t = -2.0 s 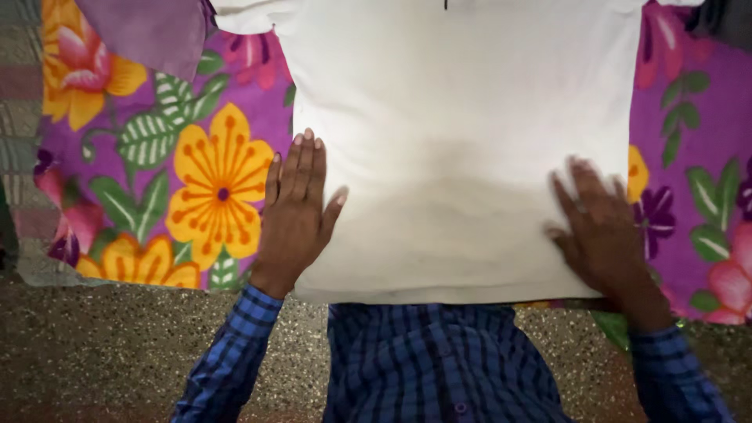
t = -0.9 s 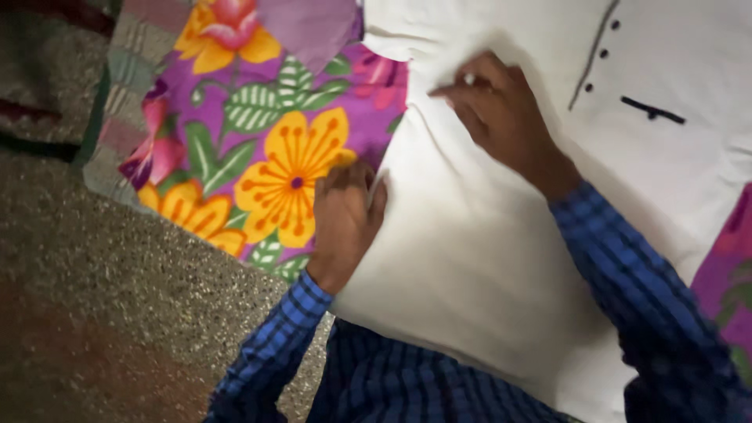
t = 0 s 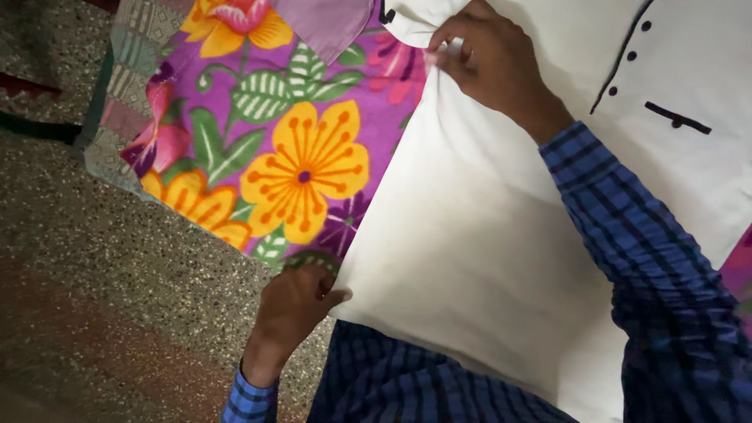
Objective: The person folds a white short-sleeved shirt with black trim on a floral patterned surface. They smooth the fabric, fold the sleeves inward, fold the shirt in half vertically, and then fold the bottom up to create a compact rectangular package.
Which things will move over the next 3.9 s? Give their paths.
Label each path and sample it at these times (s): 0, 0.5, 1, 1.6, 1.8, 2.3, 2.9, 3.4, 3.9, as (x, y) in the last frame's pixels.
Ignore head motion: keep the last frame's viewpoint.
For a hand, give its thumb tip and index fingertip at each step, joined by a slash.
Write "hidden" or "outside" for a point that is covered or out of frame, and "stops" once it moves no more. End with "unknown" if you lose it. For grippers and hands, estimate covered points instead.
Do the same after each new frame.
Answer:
white short-sleeved shirt with black trim: (541, 194) (581, 199) (589, 211) (567, 198) (563, 197) (589, 218) (579, 227) (568, 220) (559, 226)
left hand: (348, 297)/(321, 297) (405, 205)/(395, 173) (490, 145)/(485, 79) (483, 137)/(459, 74) (484, 136)/(460, 72) (493, 154)/(493, 90) (412, 239)/(387, 199) (365, 285)/(356, 279) (350, 299)/(328, 300)
right hand: (432, 60)/(435, 48) (486, 123)/(497, 80) (621, 173)/(676, 123) (652, 38)/(682, 24) (656, 38)/(689, 26) (645, 222)/(693, 182) (631, 386)/(691, 389) outside outside

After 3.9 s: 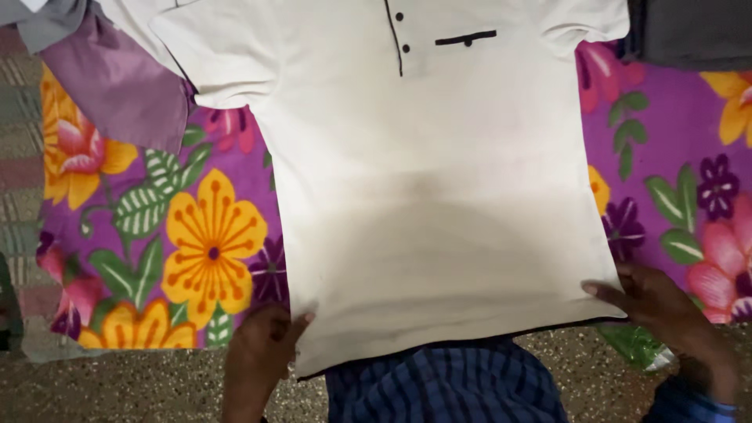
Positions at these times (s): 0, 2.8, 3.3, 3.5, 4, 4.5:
white short-sleeved shirt with black trim: (429, 147) (459, 125) outside outside outside (392, 13)
left hand: (304, 317)/(290, 330) outside outside outside outside (213, 177)/(211, 177)
right hand: (590, 288)/(591, 281) (672, 240)/(647, 250) outside outside outside (629, 119)/(628, 113)

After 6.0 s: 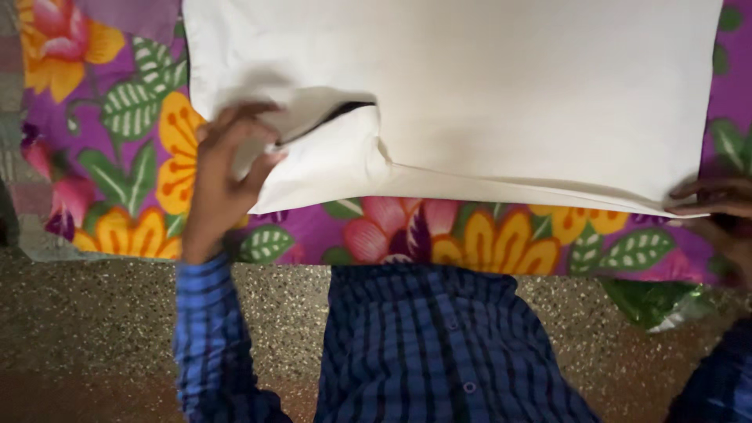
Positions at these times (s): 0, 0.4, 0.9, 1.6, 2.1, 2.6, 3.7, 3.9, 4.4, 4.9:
white short-sleeved shirt with black trim: (452, 71) (449, 82) (474, 47) (482, 34) (476, 37) (469, 28) (446, 29) (420, 36) (343, 49) (381, 39)
left hand: (282, 161)/(277, 147) (277, 294)/(298, 267) (386, 270)/(405, 239) outside outside outside outside outside outside outside
right hand: (679, 230)/(675, 216) (676, 218)/(672, 207) (660, 152)/(664, 134) outside outside outside outside outside unknown

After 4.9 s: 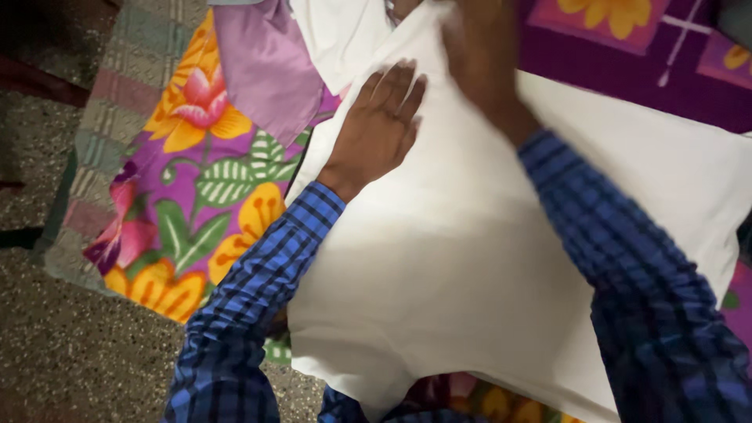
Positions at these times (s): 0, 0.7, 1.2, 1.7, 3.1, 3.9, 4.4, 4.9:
white short-sleeved shirt with black trim: (493, 229) (494, 231) (529, 231) (581, 239) (637, 237) stops
left hand: (414, 123)/(413, 82) (414, 116)/(402, 63) (476, 172)/(485, 125) (461, 197)/(463, 152) (568, 310)/(600, 261) (569, 306)/(602, 259) (562, 302)/(600, 257) (560, 296)/(598, 250)

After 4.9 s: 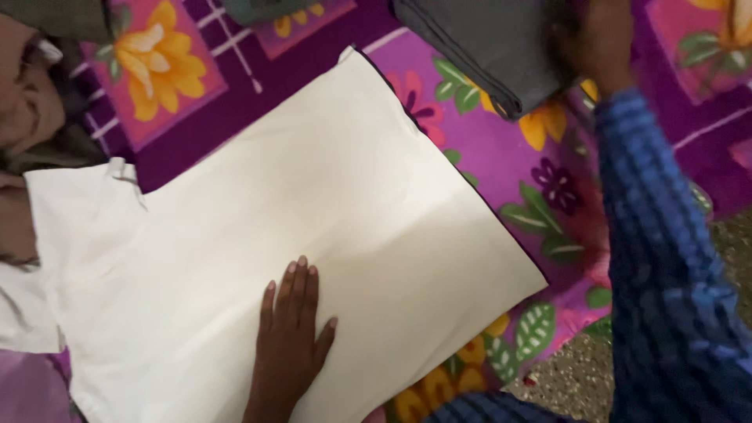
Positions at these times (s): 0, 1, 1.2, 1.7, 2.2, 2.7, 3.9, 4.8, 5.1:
white short-sleeved shirt with black trim: (282, 264) (273, 303) (275, 296) (296, 282) (293, 283) (289, 287) (266, 394) (290, 365) (293, 365)
left hand: (335, 316)/(312, 267) (320, 328)/(295, 280) (311, 329)/(282, 278) (63, 252)/outside (22, 251)/outside (26, 240)/outside (44, 409)/(36, 376) outside/(120, 416) outside
right hand: (562, 28)/outside (344, 81)/(337, 42) (333, 69)/(324, 32) (331, 79)/(326, 71) (335, 70)/(336, 59) (340, 56)/(345, 47) (368, 151)/(362, 151) (419, 179)/(405, 173) (417, 185)/(409, 173)

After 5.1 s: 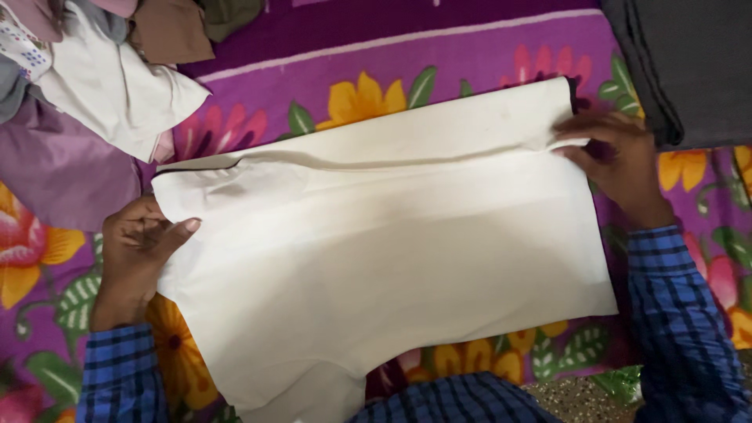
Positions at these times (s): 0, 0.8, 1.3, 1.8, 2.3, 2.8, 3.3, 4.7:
white short-sleeved shirt with black trim: (388, 241) (360, 249) (343, 258) (351, 252) (354, 248) (357, 254) (360, 253) (374, 245)
left hand: (195, 226)/(186, 219) (213, 256)/(198, 251) (142, 285)/(153, 253) (223, 274)/(188, 235) (238, 276)/(233, 266) (239, 283)/(228, 277) (243, 280)/(233, 279) (347, 287)/(321, 239)
right hand: (562, 148)/(564, 132) (283, 195)/(259, 147) (311, 241)/(292, 250) (321, 247)/(293, 258) (327, 231)/(317, 229) (335, 238)/(321, 231) (317, 269)/(307, 249) (346, 204)/(336, 182)

